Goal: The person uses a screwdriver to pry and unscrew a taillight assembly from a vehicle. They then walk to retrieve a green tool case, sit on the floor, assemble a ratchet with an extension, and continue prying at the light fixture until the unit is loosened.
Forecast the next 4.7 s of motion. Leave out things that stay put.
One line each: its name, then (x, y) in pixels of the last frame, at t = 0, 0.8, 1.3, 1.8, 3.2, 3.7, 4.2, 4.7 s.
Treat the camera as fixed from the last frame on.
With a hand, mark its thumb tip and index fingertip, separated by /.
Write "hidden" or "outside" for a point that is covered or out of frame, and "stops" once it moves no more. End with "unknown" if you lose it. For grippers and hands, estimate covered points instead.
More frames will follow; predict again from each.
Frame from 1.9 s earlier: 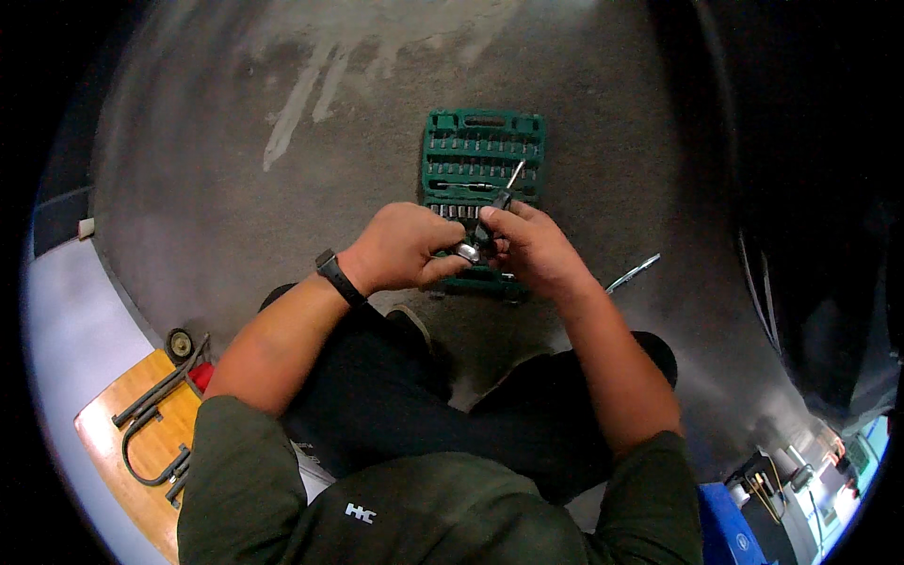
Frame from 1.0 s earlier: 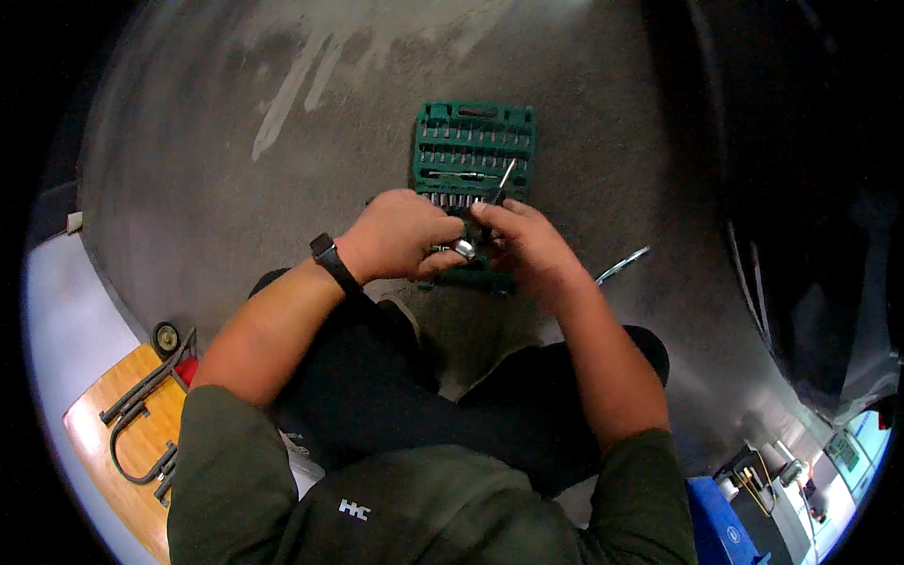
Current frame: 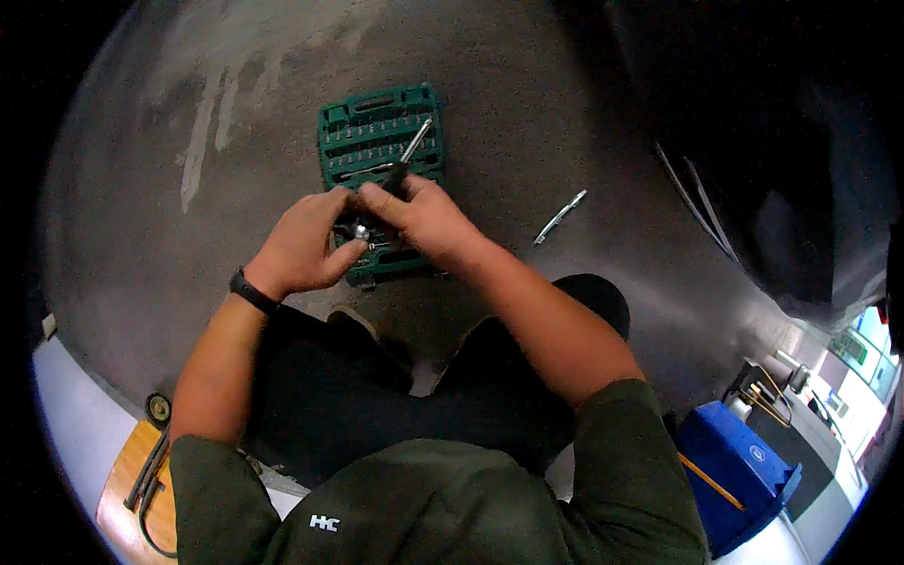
black-handled socket screwdriver: (397, 174) (329, 144) (297, 149) (287, 167) (400, 177) (455, 305) (587, 351) (601, 360)
chrome ratchet wrench with dark grip: (356, 233) (310, 225) (283, 221) (272, 237) hidden hidden hidden hidden
left hand: (363, 246)/(354, 216) (310, 176)/(298, 176) (282, 186)/(283, 196) (273, 205)/(269, 215) (370, 208)/(352, 206) (425, 342)/(380, 314) (578, 445)/(525, 386) (602, 432)/(561, 397)
right hand: (364, 192)/(364, 204) (405, 237)/(413, 229) (404, 157)/(417, 139) (405, 148)/(419, 136) (511, 95)/(501, 90) (762, 322)/(764, 309) (877, 332)/(879, 330) (878, 332)/(883, 336)

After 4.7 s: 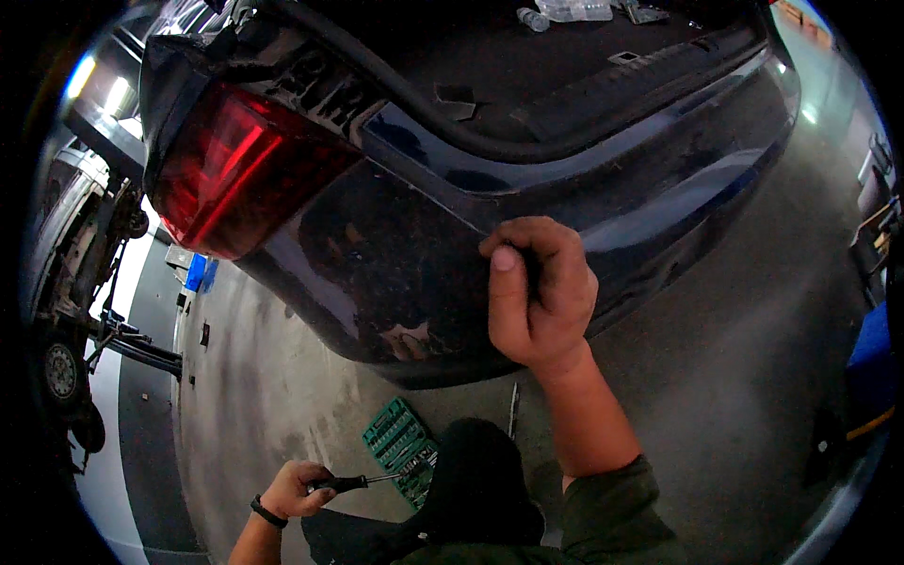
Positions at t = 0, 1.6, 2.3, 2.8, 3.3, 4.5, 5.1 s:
black-handled socket screwdriver: (353, 483) hidden hidden hidden hidden (347, 20) (342, 27)

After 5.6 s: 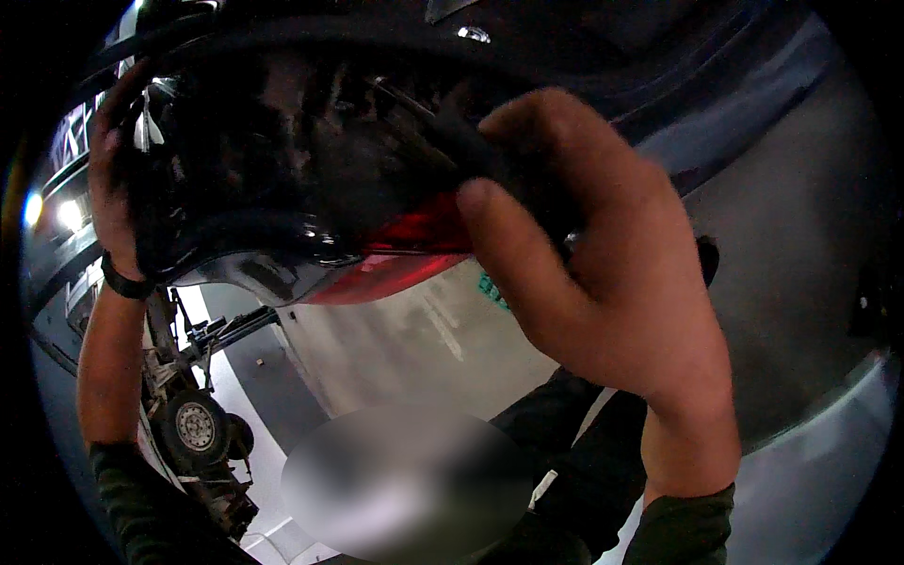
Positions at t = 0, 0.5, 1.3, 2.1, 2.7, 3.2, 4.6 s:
black-handled socket screwdriver: (452, 136) (460, 116) (481, 153) (550, 143) (516, 121) (535, 148) (517, 152)
chrome ratchet wrench with dark grip: (572, 243) (514, 376) hidden (633, 219) (603, 215) (674, 210) (676, 204)
left hand: (102, 154)/(121, 98) (117, 122)/(143, 60) (155, 125)/(141, 75) (144, 171)/(122, 132) (589, 202)/(559, 184) (577, 225)/(599, 188) (546, 239)/(550, 197)
right hand: (494, 195)/(514, 149) (539, 106)/(469, 142) (518, 198)/(520, 142) (550, 182)/(550, 173) (529, 166)/(544, 149) (503, 175)/(528, 158) (504, 177)/(516, 169)

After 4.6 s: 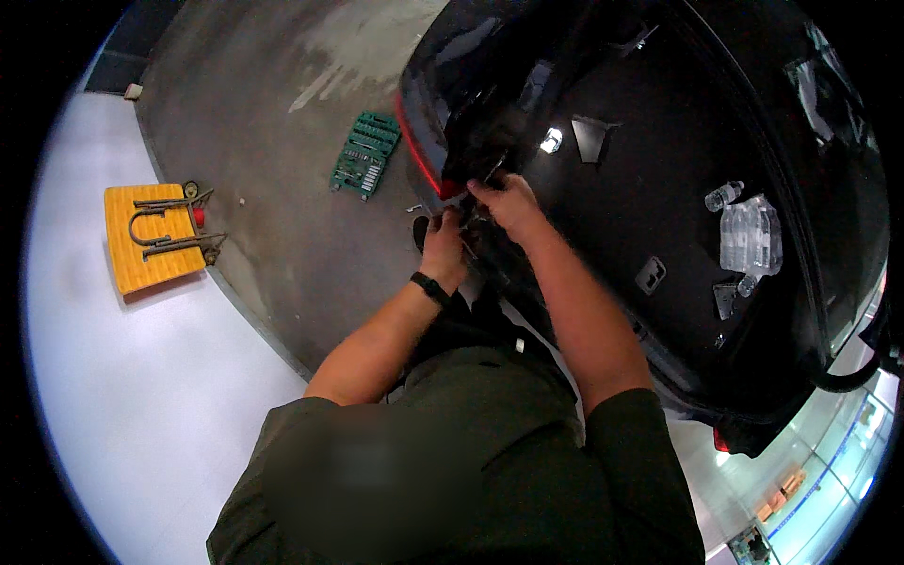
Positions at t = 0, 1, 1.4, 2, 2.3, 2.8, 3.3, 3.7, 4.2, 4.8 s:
left hand: (447, 204)/(463, 201) (448, 207)/(463, 202) (443, 204)/(457, 200) (443, 206)/(454, 201) (453, 199)/(465, 195) (443, 201)/(451, 199) (442, 202)/(447, 192) (442, 201)/(447, 193) (443, 202)/(446, 194) (448, 204)/(456, 201)
right hand: (470, 185)/(473, 183) (468, 183)/(471, 179) (471, 184)/(476, 180) (468, 184)/(471, 180) (496, 164)/(490, 171) (490, 165)/(485, 175) (489, 160)/(482, 164) (484, 165)/(482, 164) (490, 164)/(484, 166) (488, 166)/(481, 173)

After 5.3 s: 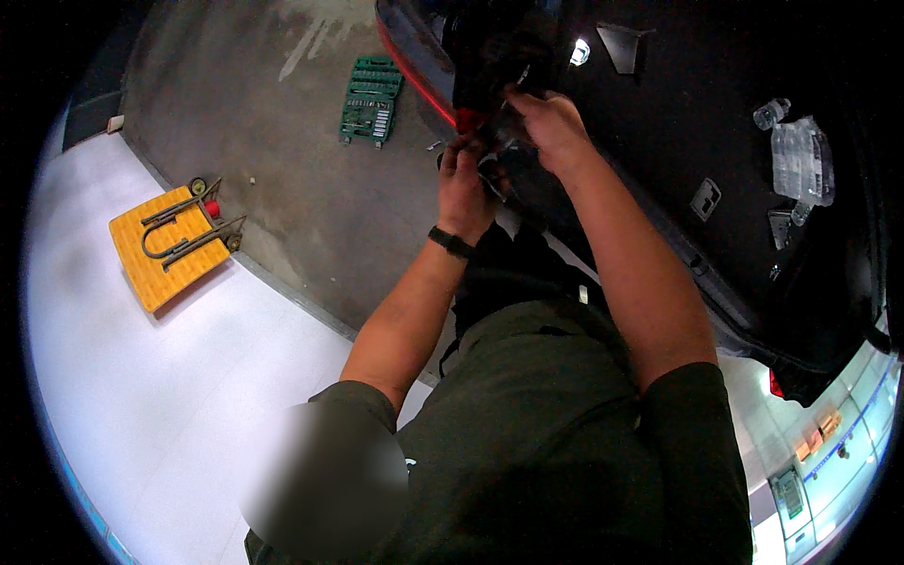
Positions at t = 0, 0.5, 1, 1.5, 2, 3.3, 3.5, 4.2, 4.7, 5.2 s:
black-handled socket screwdriver: (500, 113) (499, 116) (493, 121) (504, 146) (450, 214) (348, 219) (342, 221) (448, 238) (517, 210) (533, 257)
left hand: (473, 146)/(476, 135) (472, 148)/(473, 135) (464, 155)/(471, 146) (477, 173)/(481, 164) (443, 250)/(440, 233) (326, 237)/(332, 222) (319, 239)/(325, 224) (434, 257)/(436, 239) (495, 236)/(503, 202) (495, 214)/(529, 208)
right hand: (506, 88)/(503, 99) (505, 93)/(502, 103) (501, 100)/(499, 107) (517, 111)/(512, 120) (528, 98)/(544, 85) (531, 83)/(537, 90) (537, 89)/(542, 96) (654, 102)/(660, 104) (624, 159)/(621, 152) (518, 288)/(522, 271)

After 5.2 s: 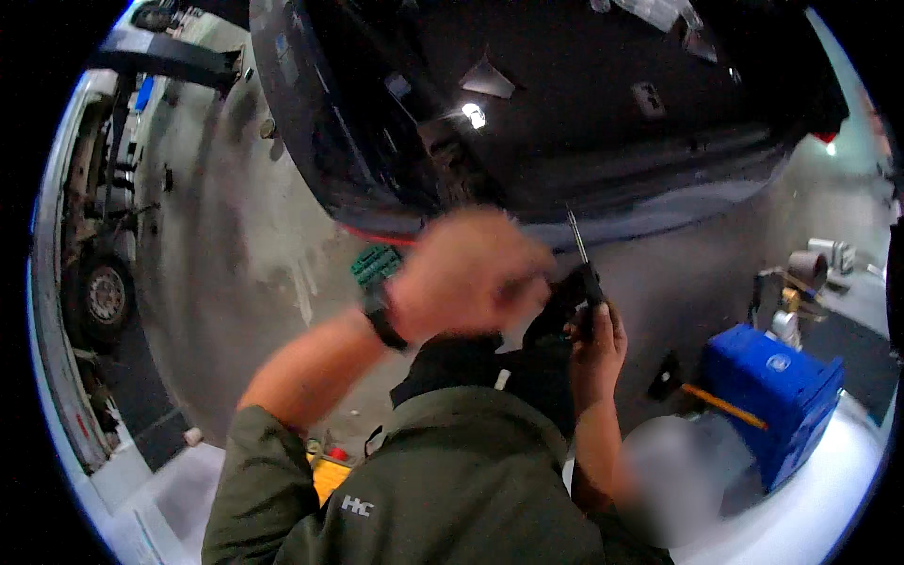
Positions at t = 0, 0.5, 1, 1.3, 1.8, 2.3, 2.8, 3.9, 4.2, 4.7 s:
black-handled socket screwdriver: (589, 278) (508, 281) (480, 226) (485, 234) (499, 237) (523, 237) (473, 223) (500, 225) (526, 209) (550, 199)
chrome ratchet wrench with dark grip: hidden (522, 319) (489, 266) (491, 271) (504, 277) (489, 339) (460, 297) hidden hidden hidden
left hand: (529, 281)/(543, 255) (377, 82)/(378, 45) (359, 68)/(392, 30) (361, 81)/(404, 41) (327, 21)/outside unknown
right hand: (601, 308)/(593, 294) (516, 303)/(511, 294) (481, 250)/(480, 236) (484, 256)/(484, 241) (499, 261)/(496, 244) (552, 254)/(507, 249) (455, 270)/(492, 214) (482, 244)/(494, 242) (502, 236)/(500, 214) (531, 214)/(535, 206)

